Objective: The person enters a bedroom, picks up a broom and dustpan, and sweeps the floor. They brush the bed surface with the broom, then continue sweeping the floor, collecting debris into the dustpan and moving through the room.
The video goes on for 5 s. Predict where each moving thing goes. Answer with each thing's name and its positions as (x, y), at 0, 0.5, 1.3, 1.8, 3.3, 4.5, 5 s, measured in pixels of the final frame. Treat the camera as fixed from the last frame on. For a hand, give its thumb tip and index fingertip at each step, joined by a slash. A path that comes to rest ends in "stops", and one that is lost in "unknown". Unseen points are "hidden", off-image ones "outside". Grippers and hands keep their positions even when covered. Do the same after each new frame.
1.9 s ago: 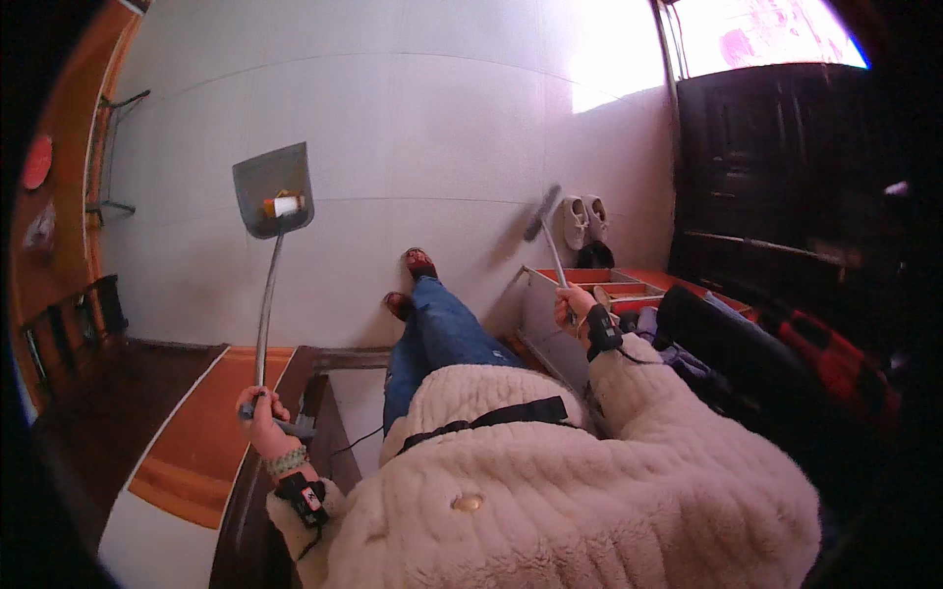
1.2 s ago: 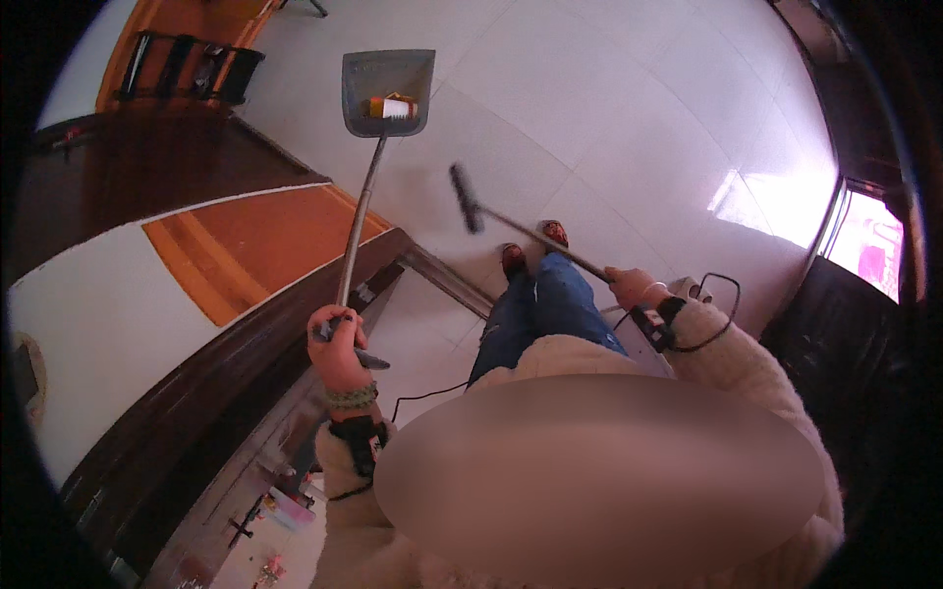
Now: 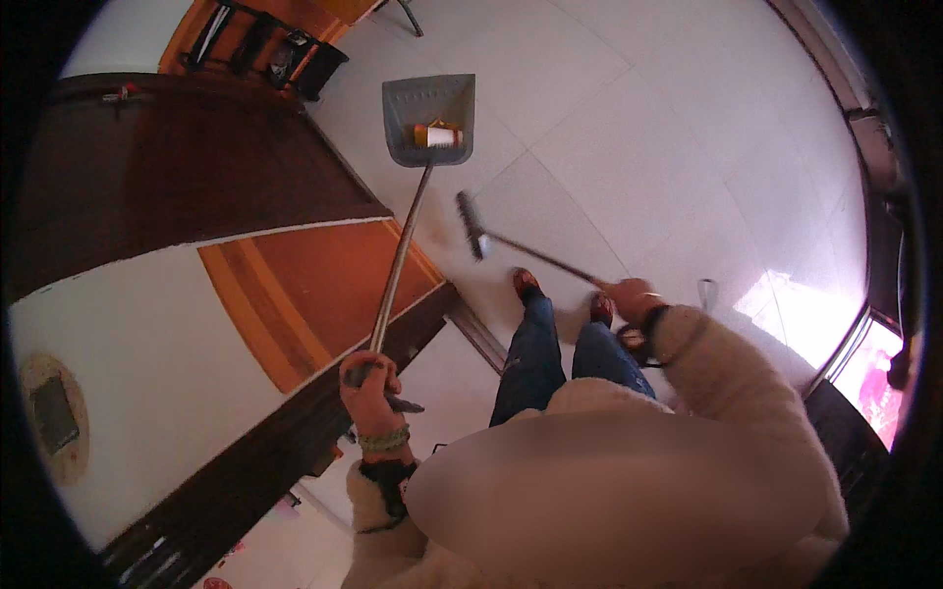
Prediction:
gray long-handled dustpan: (429, 121) (434, 98) (407, 89) (424, 91) (399, 101) (357, 103) (362, 111)
broom with metal handle: (473, 225) (611, 158) (452, 180) (677, 136) (510, 47) (317, 56) (317, 65)
left hand: (380, 363)/(374, 357) (380, 297)/(376, 294) (363, 294)/(360, 292) (379, 222)/(376, 220) (386, 222)/(382, 221) (373, 147)/(381, 154) (392, 152)/(401, 159)
right hand: (615, 301)/(599, 280) (715, 259)/(703, 238) (542, 222)/(532, 211) (742, 230)/(736, 213) (643, 129)/(631, 116) (418, 25)/(403, 28) (400, 45)/(389, 42)

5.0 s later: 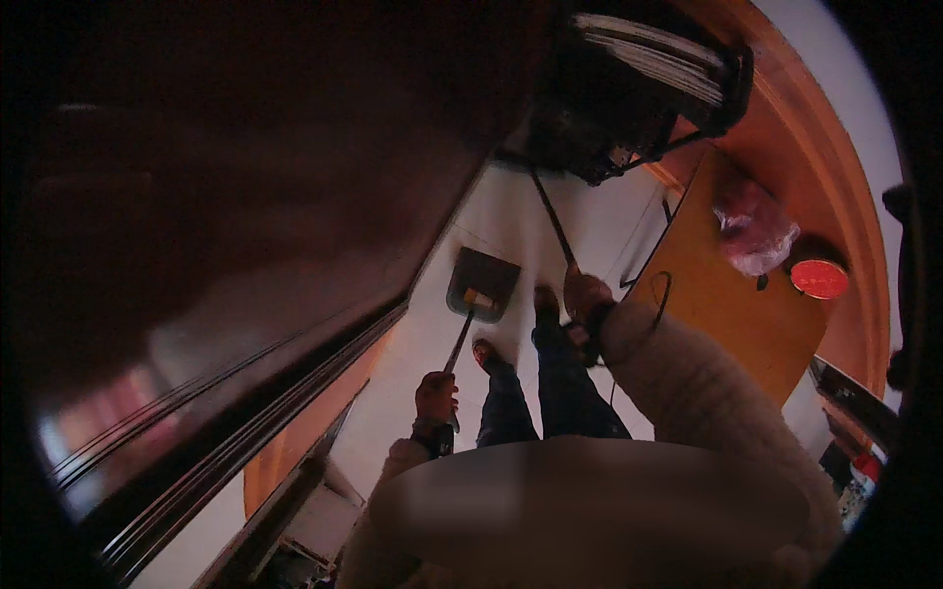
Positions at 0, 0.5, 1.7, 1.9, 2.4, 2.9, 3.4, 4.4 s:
gray long-handled dustpan: (483, 284) (463, 292) (430, 314) (431, 313) (427, 319) (427, 333) (449, 329) (437, 332)
broom with metal handle: (529, 166) (490, 229) (470, 206) (449, 243) (456, 285) (445, 276) (419, 328) (418, 324)
dark brown wooden door: (258, 177) (258, 177) (258, 177) (258, 177) (258, 177) (258, 177) (258, 177) (279, 204)
left hand: (450, 376)/(448, 377) (451, 364)/(451, 366) (425, 381)/(425, 384) (426, 379)/(425, 381) (427, 384)/(427, 387) (442, 393)/(441, 393) (463, 398)/(463, 393) (458, 396)/(461, 400)
right hand: (575, 295)/(579, 266) (638, 336)/(624, 309) (600, 323)/(591, 294) (583, 344)/(575, 318) (622, 343)/(600, 317) (547, 373)/(531, 350) (436, 413)/(433, 418) outside

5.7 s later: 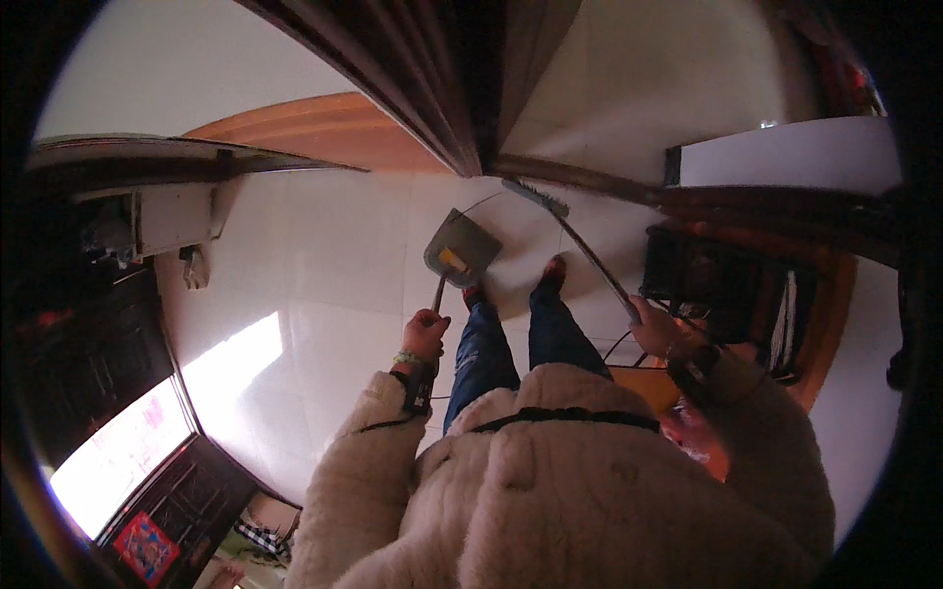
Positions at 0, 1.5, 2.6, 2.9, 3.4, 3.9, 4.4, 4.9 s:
gray long-handled dustpan: (463, 249) (464, 242) (628, 58) (659, 20) (710, 3) outside (785, 14) (820, 47)
broom with metal handle: (538, 199) (512, 223) (708, 113) (722, 65) (774, 48) (794, 47) (817, 73) (844, 98)
left hand: (449, 319)/(441, 324) (404, 336)/(400, 339) (543, 92)/(535, 92) (590, 14)/(581, 19) outside outside outside (796, 4)/(793, 2)
right hand: (633, 323)/(634, 299) (638, 385)/(635, 362) (700, 245)/(696, 243) (718, 170)/(716, 166) (757, 76)/(751, 78) (771, 51)/(767, 53) (800, 67)/(796, 67) (831, 94)/(829, 94)

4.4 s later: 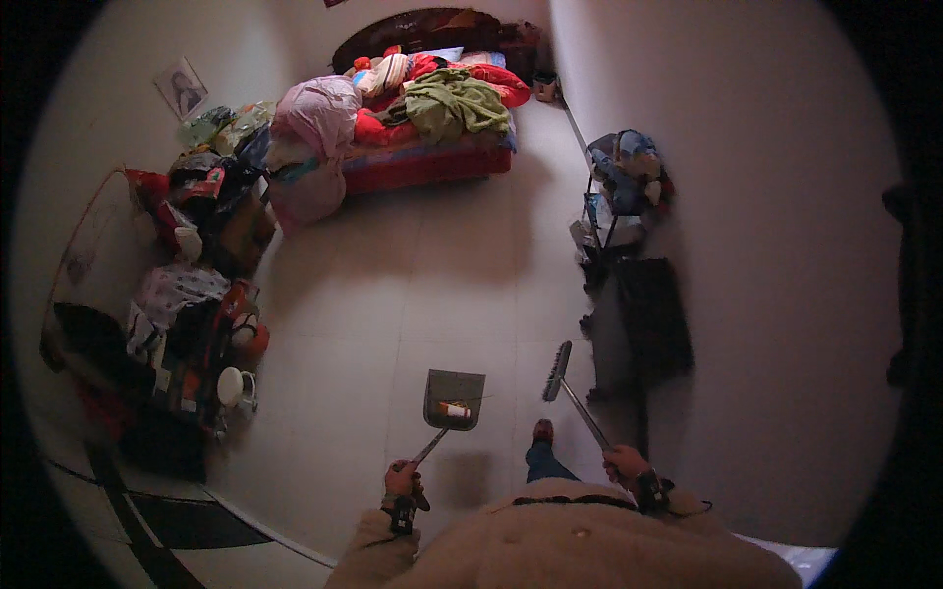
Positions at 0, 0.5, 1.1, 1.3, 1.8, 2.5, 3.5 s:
gray long-handled dustpan: (454, 399) (450, 292) (479, 191) (502, 167) (526, 119) (552, 91) (546, 66)
broom with metal handle: (558, 371) (523, 252) (524, 173) (538, 150) (546, 108) (566, 82) (545, 54)
left hand: (414, 462)/(410, 464) (403, 352)/(400, 354) (435, 220)/(432, 223) (454, 189)/(453, 191) (491, 130)/(490, 133) (534, 97)/(531, 98) (540, 71)/(539, 73)
right hand: (604, 453)/(603, 457) (563, 320)/(564, 325) (548, 225)/(549, 230) (556, 193)/(558, 199) (562, 138)/(563, 142) (584, 101)/(587, 106) (566, 66)/(569, 70)

